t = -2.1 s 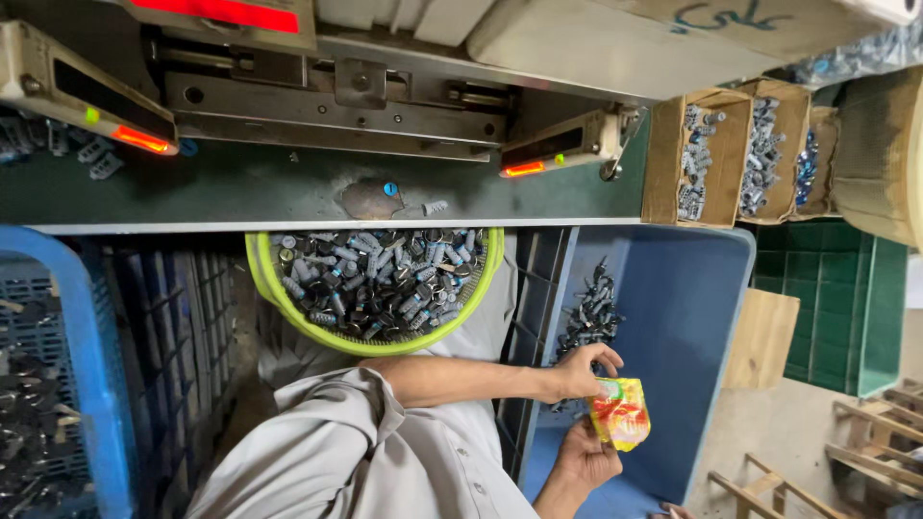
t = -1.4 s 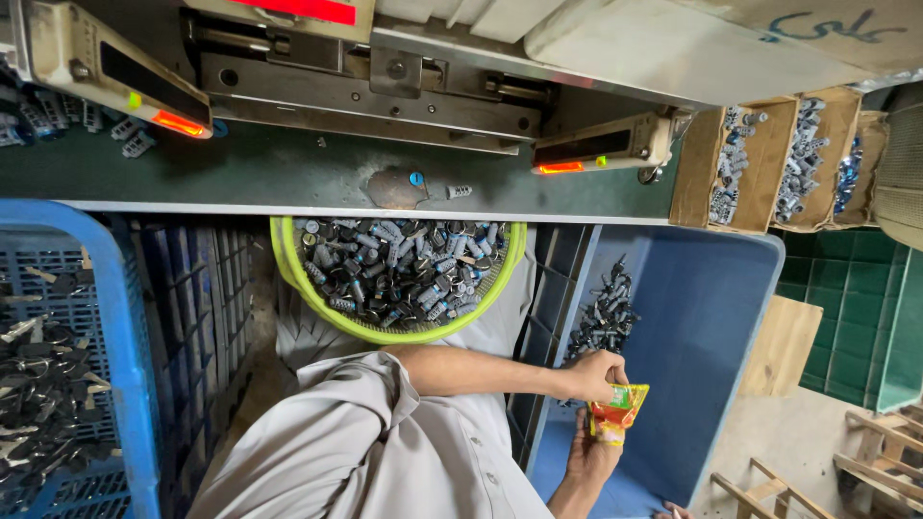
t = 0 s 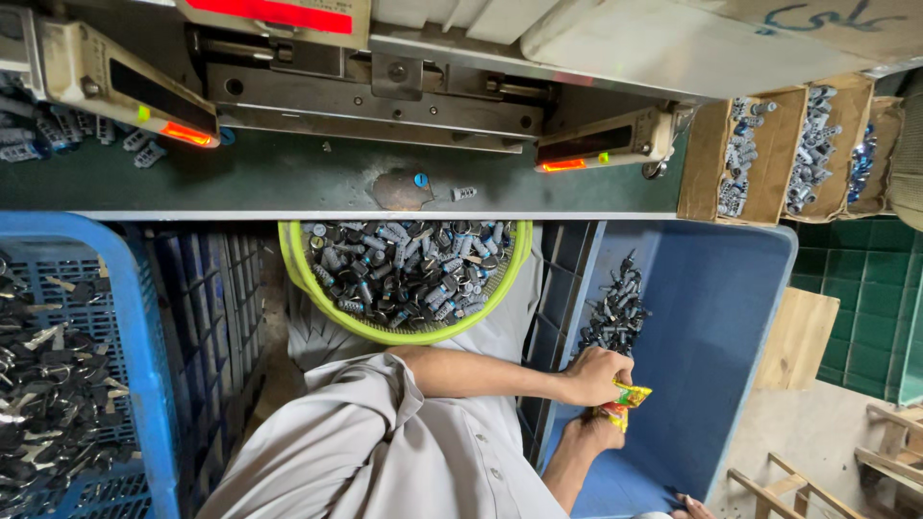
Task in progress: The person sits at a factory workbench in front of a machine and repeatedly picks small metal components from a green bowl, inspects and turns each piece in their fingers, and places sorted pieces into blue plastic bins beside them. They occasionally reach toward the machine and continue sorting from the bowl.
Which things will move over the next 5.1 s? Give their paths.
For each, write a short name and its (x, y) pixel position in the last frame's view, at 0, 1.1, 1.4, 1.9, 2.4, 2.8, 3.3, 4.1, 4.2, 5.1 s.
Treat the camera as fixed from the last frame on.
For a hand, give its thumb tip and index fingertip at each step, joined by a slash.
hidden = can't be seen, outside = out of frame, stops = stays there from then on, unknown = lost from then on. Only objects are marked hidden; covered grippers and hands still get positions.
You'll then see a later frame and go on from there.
yellow snack packet: (617, 405) (618, 425) (602, 453) (595, 450) outside stops
left hand: (641, 388)/(645, 380) (648, 400)/(647, 381) (627, 439)/(634, 421) (631, 436)/(637, 418) (650, 412)/(659, 393) (568, 354)/(595, 339) (388, 329)/(402, 326) (350, 344)/(357, 343) (348, 341)/(356, 340) (306, 394)/(312, 373)
right hand: (623, 381)/(623, 374) (706, 482)/(720, 479) (705, 453)/(706, 446) (692, 426)/(677, 423) (672, 409)/(688, 404) (569, 333)/(580, 320) (404, 320)/(402, 310) (352, 333)/(345, 334) (354, 326)/(349, 330) (419, 278)/(404, 278)

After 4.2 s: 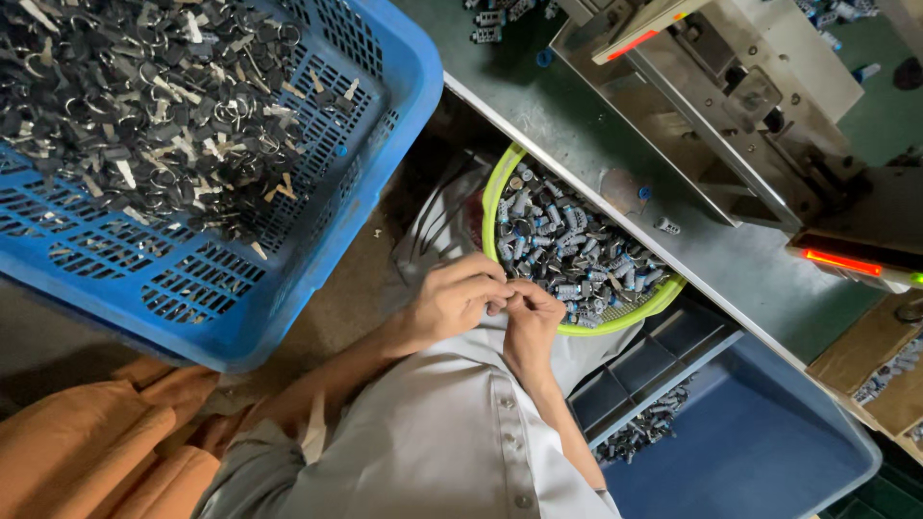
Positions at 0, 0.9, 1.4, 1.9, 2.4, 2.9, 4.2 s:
left hand: (494, 282)/(507, 286) (410, 299)/(423, 286) (532, 314)/(551, 312) (511, 300)/(542, 303) (517, 298)/(551, 299) (504, 303)/(519, 309) (524, 312)/(551, 313)
right hand: (501, 274)/(494, 274) (571, 274)/(561, 266) (568, 301)/(555, 291) (539, 300)/(536, 289) (525, 295)/(525, 290) (505, 319)/(504, 319) (538, 311)/(534, 305)

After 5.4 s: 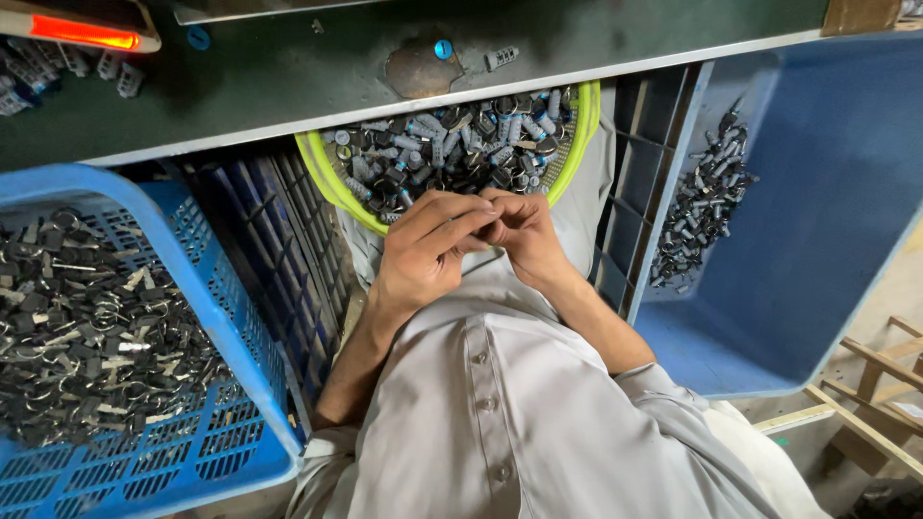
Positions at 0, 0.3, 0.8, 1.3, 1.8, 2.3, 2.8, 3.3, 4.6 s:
left hand: (480, 237)/(487, 215) (474, 231)/(485, 214) (466, 227)/(473, 188) (524, 178)/(538, 155) (532, 194)/(542, 178) (514, 211)/(533, 201) (525, 231)/(525, 207) (501, 196)/(502, 179) (474, 139)/(495, 104)
right hand: (479, 227)/(481, 232) (477, 238)/(476, 229) (498, 216)/(483, 212) (662, 307)/(672, 294) (827, 490)/outside outside (547, 200)/(542, 182) (528, 191)/(555, 178) outside

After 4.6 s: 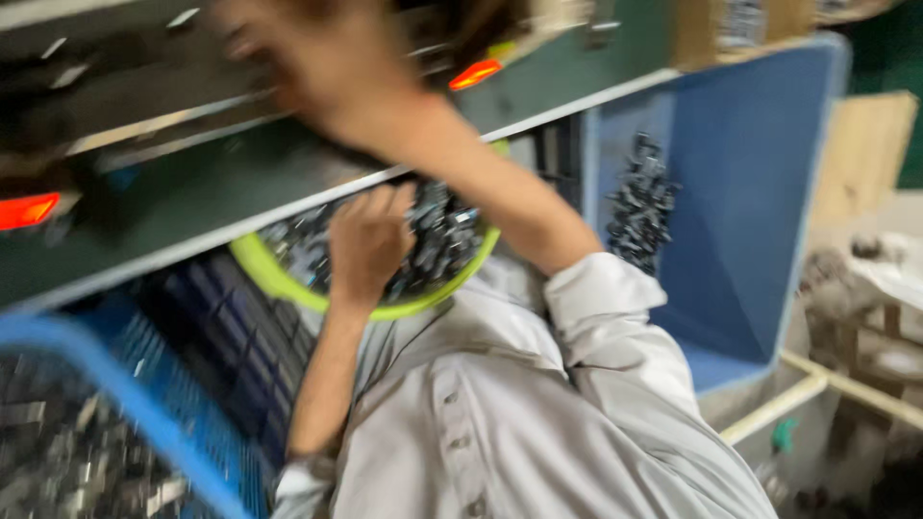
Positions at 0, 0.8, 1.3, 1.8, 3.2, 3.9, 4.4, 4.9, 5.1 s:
grey lock cylinder with blue cap: hidden (310, 246) (308, 244) (300, 185) hidden hidden hidden hidden hidden
grey lock cylinder with blue cap: hidden hidden hidden hidden (336, 290) (376, 252) (368, 139) hidden hidden
black-headed keys on ring: hidden hidden hidden hidden hidden (344, 282) outside hidden hidden
right hand: (260, 62)/(197, 4) (310, 260)/(301, 244) (298, 254)/(304, 237) (299, 204)/(287, 167) (779, 74)/(779, 75) (387, 258)/(404, 240) (371, 139)/(396, 131) (373, 110)/(359, 102) (402, 241)/(374, 234)

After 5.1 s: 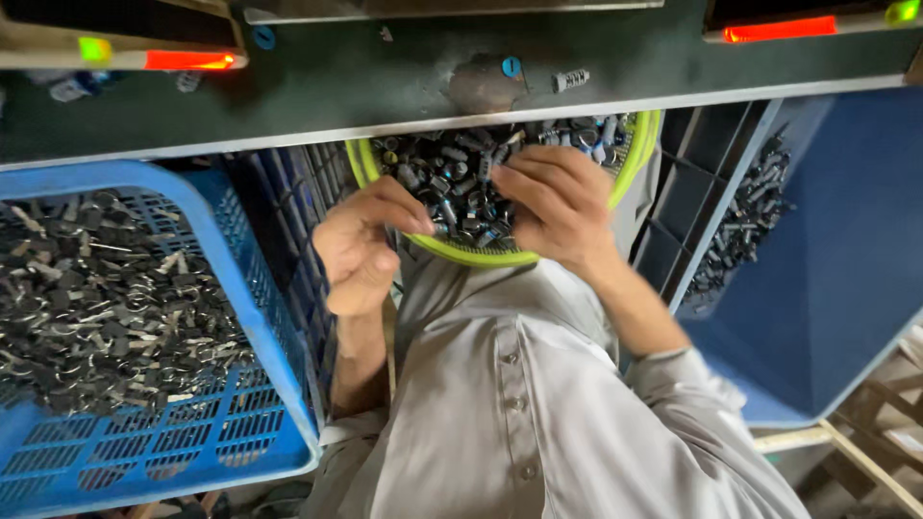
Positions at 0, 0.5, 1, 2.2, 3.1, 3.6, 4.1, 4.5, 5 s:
grey lock cylinder with blue cap: hidden hidden hidden hidden hidden (569, 133) (464, 184) (485, 182) (506, 32)
black-headed keys on ring: hidden hidden hidden (509, 213) (371, 188) (379, 150) hidden hidden hidden
left hand: (391, 268)/(415, 227) (471, 227)/(467, 217) (499, 206)/(494, 198) (532, 218)/(530, 196) (389, 163)/(383, 154) (385, 115)/(385, 119) (451, 216)/(445, 212) (450, 194)/(451, 188) (425, 235)/(419, 213)
right hand: (530, 191)/(508, 176) (525, 180)/(543, 143) (514, 201)/(517, 167) (543, 211)/(581, 195) unknown

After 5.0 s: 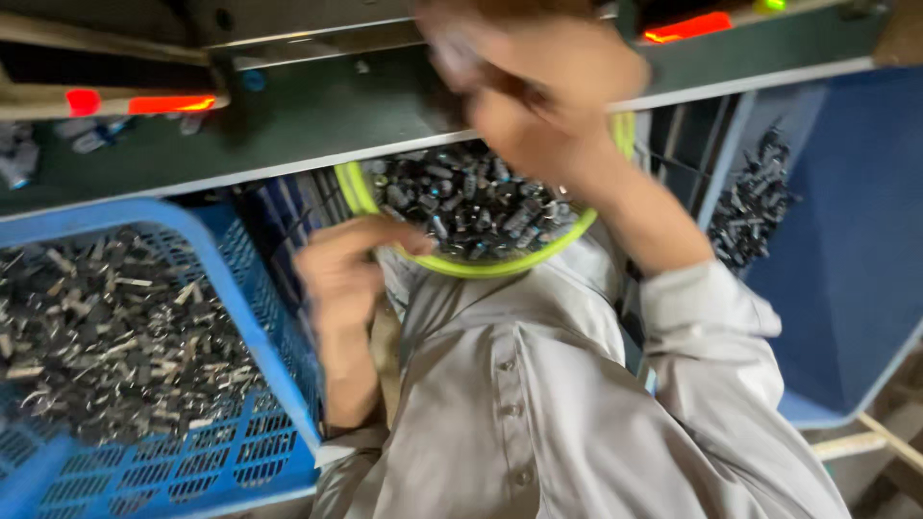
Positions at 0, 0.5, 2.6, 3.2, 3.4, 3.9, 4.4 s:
black-headed keys on ring: hidden hidden hidden (427, 211) (426, 217) (469, 227) hidden
left hand: (409, 249)/(402, 229) (537, 164)/(516, 143) (370, 239)/(411, 235) (455, 198)/(444, 185) (454, 206)/(449, 197) (482, 216)/(477, 212) (490, 170)/(496, 139)

